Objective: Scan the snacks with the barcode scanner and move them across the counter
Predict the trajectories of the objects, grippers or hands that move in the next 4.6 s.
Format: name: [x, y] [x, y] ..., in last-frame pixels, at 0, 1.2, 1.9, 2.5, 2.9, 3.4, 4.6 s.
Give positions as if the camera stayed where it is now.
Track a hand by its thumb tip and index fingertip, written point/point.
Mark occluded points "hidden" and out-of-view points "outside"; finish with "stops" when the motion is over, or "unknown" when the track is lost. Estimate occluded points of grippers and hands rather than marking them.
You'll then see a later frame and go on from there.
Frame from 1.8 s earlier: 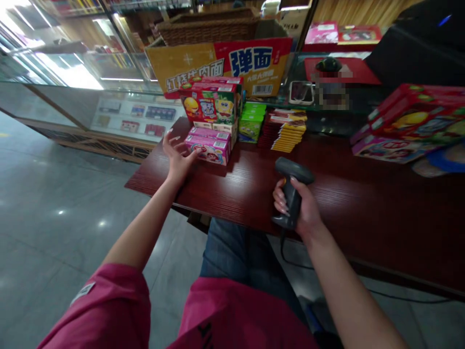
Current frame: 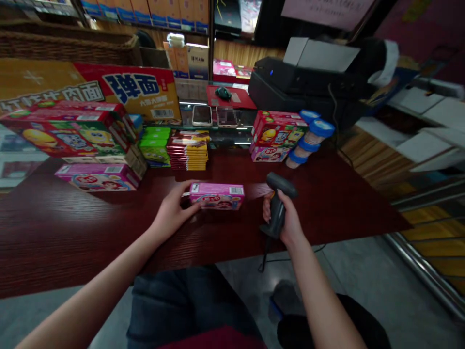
dark gray handheld barcode scanner: [278, 202] [310, 205] [273, 217] [178, 217] [188, 215] [217, 207] [260, 204]
pink snack box: [217, 196] [275, 159] stops
red cartoon snack box: [67, 135] [67, 135] [67, 135] [78, 141] [91, 141] [132, 175] [216, 174]
left hand: [200, 202]/[197, 185] [264, 167]/[254, 148] [201, 193]/[198, 178] [53, 153]/outside [67, 152]/[47, 144] [104, 186]/[80, 165] [198, 183]/[199, 171]
right hand: [276, 191]/[268, 199] [310, 192]/[301, 199] [269, 203]/[268, 208] [166, 207]/[169, 216] [179, 203]/[178, 212] [212, 197]/[207, 206] [255, 193]/[249, 200]

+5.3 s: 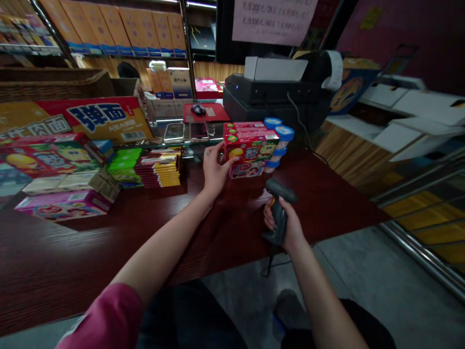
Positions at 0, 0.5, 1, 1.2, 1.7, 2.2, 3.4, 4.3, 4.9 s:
dark gray handheld barcode scanner: [279, 209] [280, 209] [274, 211] [274, 210] [276, 208] [277, 208] [277, 208] [277, 208] [204, 219]
red cartoon snack box: [251, 149] [252, 148] [252, 151] [253, 151] [268, 168] [270, 161] [249, 147] stops
left hand: [235, 157]/[225, 143] [238, 154]/[222, 145] [230, 164]/[212, 149] [232, 166]/[215, 147] [251, 171]/[248, 151] [253, 164]/[255, 151] [238, 157]/[222, 146] [238, 161]/[217, 142] [85, 216]/[39, 209]
right hand: [277, 197]/[273, 205] [279, 197]/[272, 206] [272, 200]/[268, 207] [272, 199]/[271, 206] [274, 197]/[270, 201] [276, 195]/[269, 202] [274, 196]/[272, 204] [274, 196]/[272, 202] [200, 210]/[198, 217]

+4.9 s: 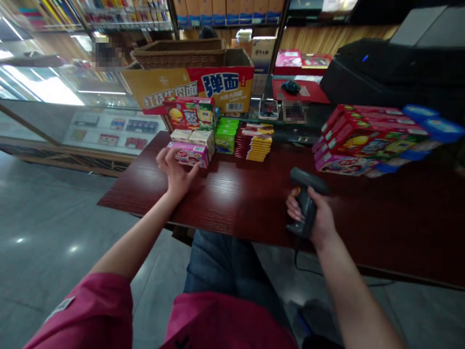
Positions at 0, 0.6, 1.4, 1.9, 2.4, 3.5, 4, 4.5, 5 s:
dark gray handheld barcode scanner: [307, 199] [257, 193] [263, 197] [352, 211] [413, 224] [330, 213] [252, 192] [254, 190] [277, 202]
pink snack box: [188, 155] [192, 160] [221, 173] [282, 183] [354, 178] [351, 172] stops
red cartoon snack box: [190, 114] [190, 114] [190, 114] [190, 114] [190, 114] [190, 114] [190, 116] [195, 117] [237, 165]
left hand: [201, 164]/[182, 150] [185, 166]/[172, 155] [206, 181]/[207, 173] [269, 186]/[266, 174] [335, 180]/[329, 167] [245, 159]/[239, 151] [166, 115]/[156, 110] [182, 125]/[171, 113] [224, 177]/[225, 168]
right hand: [306, 189]/[296, 195] [253, 184]/[245, 191] [258, 187]/[253, 196] [353, 199]/[339, 204] [422, 211]/[408, 216] [328, 198]/[322, 205] [247, 180]/[241, 189] [252, 179]/[245, 186] [275, 192]/[266, 198]

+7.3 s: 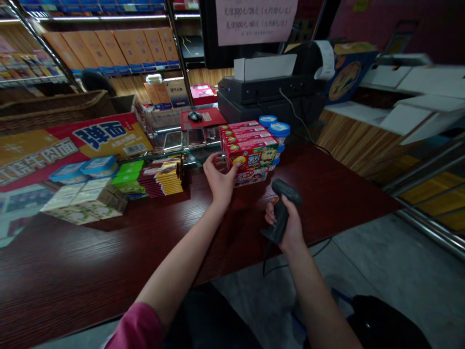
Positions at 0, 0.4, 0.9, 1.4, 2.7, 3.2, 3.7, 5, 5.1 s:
dark gray handheld barcode scanner: [281, 208] [281, 208] [281, 211] [248, 223] [137, 248] [137, 251] [140, 252] [169, 245] [192, 240]
white and green drink carton: [100, 201] [100, 201] [100, 201] [100, 202] [121, 218] [117, 214] [119, 214] [134, 223] [139, 225]
left hand: [238, 162]/[218, 154] [239, 164]/[219, 155] [228, 177]/[206, 165] [126, 212]/[97, 201] [95, 215]/[103, 205] [77, 213]/[96, 205] [98, 230]/[103, 202] [133, 240]/[119, 206] [142, 244]/[128, 207]
right hand: [280, 196]/[276, 202] [279, 196]/[275, 203] [278, 198]/[275, 205] [242, 211]/[243, 216] [128, 240]/[132, 250] [130, 242]/[133, 255] [130, 244]/[134, 256] [160, 235]/[161, 247] [185, 227]/[184, 239]

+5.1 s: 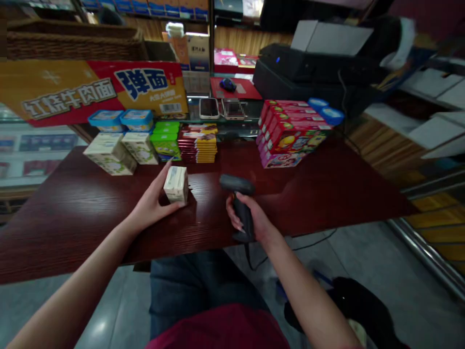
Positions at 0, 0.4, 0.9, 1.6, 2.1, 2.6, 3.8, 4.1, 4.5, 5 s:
dark gray handheld barcode scanner: [240, 206] [329, 196] [349, 192] [347, 192] [351, 193] [360, 190] [353, 179] [351, 181] [352, 182] [353, 187]
white and green drink carton: [177, 185] [230, 195] [269, 194] [276, 189] [298, 180] [315, 174] [313, 157] [310, 155] [311, 155] [313, 160]
left hand: [185, 202]/[173, 165] [229, 207]/[234, 188] [265, 193]/[265, 180] [276, 197]/[276, 179] [301, 184]/[305, 170] [318, 179]/[315, 164] [313, 180]/[318, 165] [310, 176]/[314, 163] [308, 175]/[312, 164] [308, 176]/[311, 165]
right hand: [236, 193]/[230, 204] [329, 184]/[318, 190] [353, 180]/[340, 185] [347, 179]/[343, 184] [357, 179]/[346, 185] [368, 177]/[355, 183] [360, 167]/[353, 170] [359, 167]/[350, 172] [358, 169]/[352, 172] [360, 174]/[355, 177]

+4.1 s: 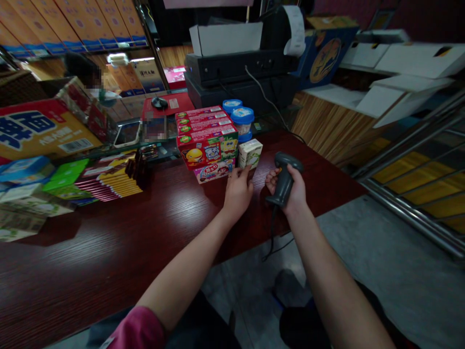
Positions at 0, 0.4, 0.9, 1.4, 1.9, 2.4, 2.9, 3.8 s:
dark gray handheld barcode scanner: [284, 178] [285, 179] [283, 186] [168, 226] [68, 262] [76, 264] [76, 264] [70, 269]
white and green drink carton: [17, 222] [17, 222] [17, 222] [17, 222] [9, 218] [48, 226] [17, 243] [69, 218]
left hand: [248, 181]/[251, 165] [245, 181]/[248, 167] [243, 182]/[246, 169] [123, 220]/[133, 208] [39, 225]/outside [55, 243]/[8, 227] outside/[29, 225] [51, 232]/[41, 214]
right hand: [286, 163]/[281, 169] [288, 164]/[283, 169] [286, 171]/[281, 176] [164, 208]/[164, 221] [55, 248]/[62, 261] [65, 251]/[69, 263] [64, 254]/[67, 265] [51, 261]/[66, 270]

